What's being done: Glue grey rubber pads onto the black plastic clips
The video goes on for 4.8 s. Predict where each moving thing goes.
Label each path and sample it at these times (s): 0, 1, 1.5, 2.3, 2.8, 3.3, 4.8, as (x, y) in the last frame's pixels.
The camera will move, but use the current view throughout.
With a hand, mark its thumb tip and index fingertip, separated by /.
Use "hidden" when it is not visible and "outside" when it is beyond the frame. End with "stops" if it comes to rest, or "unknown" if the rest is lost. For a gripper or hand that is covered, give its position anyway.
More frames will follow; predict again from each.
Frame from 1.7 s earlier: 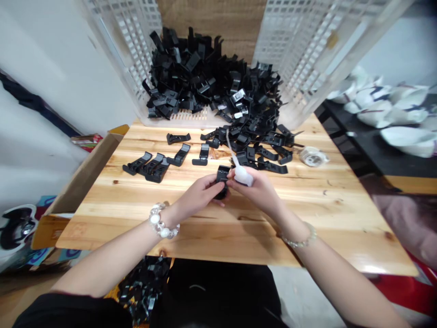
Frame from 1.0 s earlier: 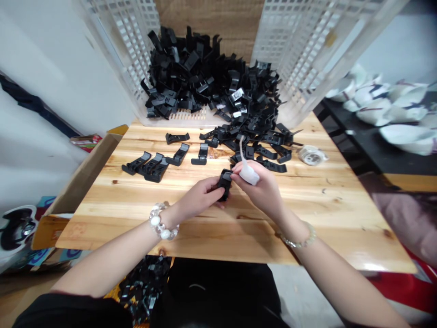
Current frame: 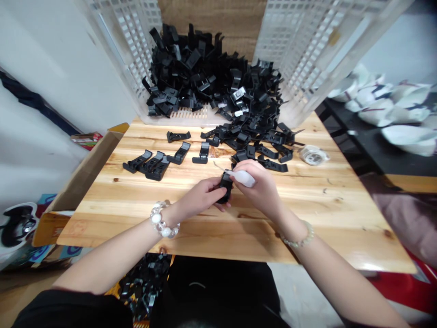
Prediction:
white glue bottle: (243, 179) (248, 169) (247, 171) (245, 171) (247, 168) (247, 168) (244, 170)

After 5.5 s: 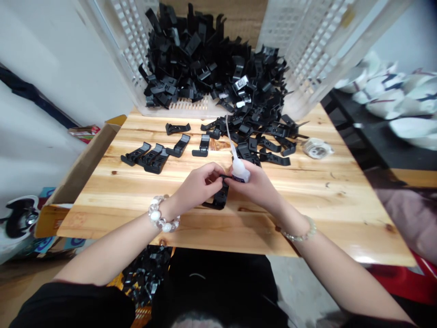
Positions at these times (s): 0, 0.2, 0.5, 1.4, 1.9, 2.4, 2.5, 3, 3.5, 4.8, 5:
white glue bottle: (240, 169) (239, 171) (238, 171) (241, 166) (241, 166) (242, 167) (241, 167) (242, 167) (243, 166) (261, 154) (263, 152)
black plastic clip: (220, 195) (220, 195) (219, 196) (218, 186) (221, 187) (222, 187) (222, 187) (222, 188) (222, 186) (199, 172) (184, 174)
grey rubber pad: hidden hidden hidden (221, 174) (223, 174) (224, 175) (223, 175) (224, 175) (222, 175) (203, 163) (189, 166)
left hand: (224, 180)/(224, 177) (223, 180)/(223, 179) (223, 180)/(222, 181) (219, 173)/(218, 171) (220, 175)/(220, 173) (221, 176)/(221, 174) (221, 176)/(221, 174) (220, 176)/(220, 175) (223, 181)/(223, 172) (204, 171)/(202, 151) (189, 173)/(190, 153)
right hand: (226, 179)/(231, 176) (225, 180)/(230, 178) (225, 181)/(230, 179) (225, 177)/(233, 175) (225, 178)/(233, 176) (226, 178)/(234, 176) (225, 178)/(233, 176) (226, 178)/(234, 176) (226, 177)/(234, 175) (238, 164)/(248, 161) (241, 162)/(251, 160)

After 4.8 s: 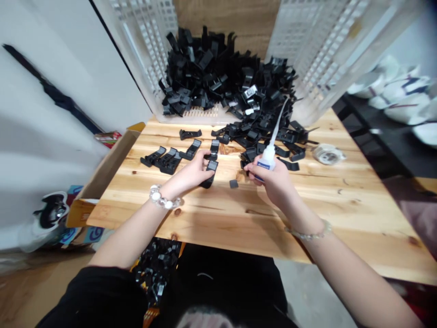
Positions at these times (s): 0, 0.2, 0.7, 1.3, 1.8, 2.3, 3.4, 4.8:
black plastic clip: (209, 174) (195, 176) (146, 164) stops
black plastic clip: (191, 150) (191, 150) (191, 150) (145, 196) (162, 178) (162, 178) (149, 163) (133, 162)
bunch of black plastic clips: (163, 159) (163, 159) (161, 163) (123, 210) (124, 212) (97, 261) hidden hidden
grey rubber pad: (212, 166) (199, 168) (153, 157) stops
left hand: (213, 173)/(212, 155) (199, 175)/(200, 157) (173, 171)/(171, 157) (137, 215)/(136, 201) (147, 209)/(139, 190) (92, 255)/(84, 243) (147, 179)/(157, 180) (218, 161)/(221, 157)

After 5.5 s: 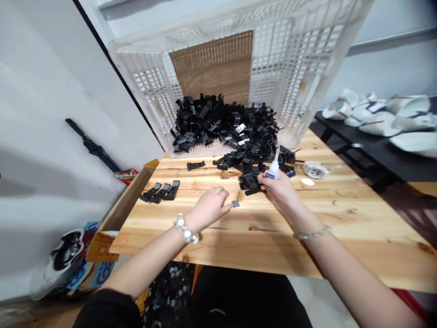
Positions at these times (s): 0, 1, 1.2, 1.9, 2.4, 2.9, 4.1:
white glue bottle: (273, 170) (253, 186) (248, 187) (251, 183) (248, 188) (244, 191) (268, 167)
black plastic clip: (251, 184) (234, 185) (223, 193) (224, 196) (227, 202) (230, 202) (222, 193)
grey rubber pad: (236, 203) (232, 194) (231, 193) (233, 196) (234, 199) hidden hidden
left hand: (229, 203)/(227, 200) (230, 194)/(230, 197) (230, 193)/(230, 197) (232, 196)/(229, 201) (232, 205)/(237, 195) (234, 214)/(237, 191) (226, 191)/(233, 194)
right hand: (255, 178)/(264, 176) (238, 192)/(243, 187) (233, 193)/(239, 192) (237, 194)/(243, 190) (235, 197)/(239, 193) (234, 200)/(235, 198) (263, 169)/(271, 169)

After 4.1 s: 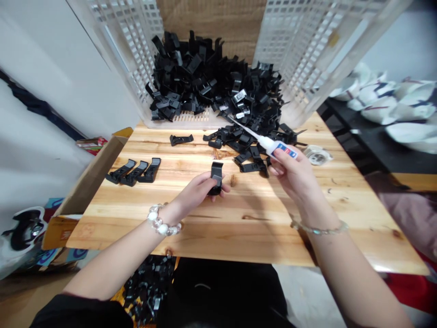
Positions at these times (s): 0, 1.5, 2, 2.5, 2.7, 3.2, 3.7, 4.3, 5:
white glue bottle: (279, 149) (287, 161) (287, 161) (290, 160) (290, 161) (290, 157) (280, 160) (286, 153) (244, 180)
black plastic clip: (216, 179) (224, 191) (224, 192) (224, 193) (224, 192) (223, 189) (214, 177) (215, 177) (224, 185)
left hand: (221, 177)/(228, 180) (227, 193)/(234, 197) (227, 193)/(234, 197) (229, 193)/(232, 198) (229, 193)/(230, 200) (227, 190)/(231, 195) (216, 176)/(222, 175) (217, 177)/(224, 178) (231, 188)/(233, 186)
right hand: (273, 152)/(279, 153) (280, 156)/(290, 154) (280, 158)/(291, 154) (282, 157)/(294, 154) (281, 157)/(294, 154) (285, 149)/(295, 156) (274, 152)/(283, 155) (287, 145)/(293, 150) (230, 190)/(233, 188)

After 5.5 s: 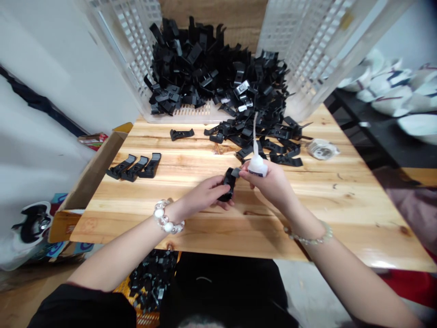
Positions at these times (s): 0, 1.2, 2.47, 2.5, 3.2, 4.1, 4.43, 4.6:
black plastic clip: (228, 184) (231, 189) (229, 187) (229, 187) (225, 195) (228, 200) (193, 172) (171, 162)
grey rubber pad: (236, 172) (235, 177) (233, 177) (233, 177) (228, 182) (228, 186) (193, 159) (172, 150)
left hand: (234, 186)/(233, 189) (235, 193)/(236, 192) (233, 191)/(236, 189) (234, 191)/(236, 190) (235, 185)/(233, 191) (236, 186)/(237, 191) (201, 160)/(199, 168) (178, 152)/(175, 155)
right hand: (237, 173)/(243, 173) (236, 179)/(242, 175) (237, 180)/(247, 175) (237, 180)/(247, 175) (233, 183)/(241, 179) (235, 183)/(244, 181) (235, 175)/(245, 175) (235, 175)/(244, 174)

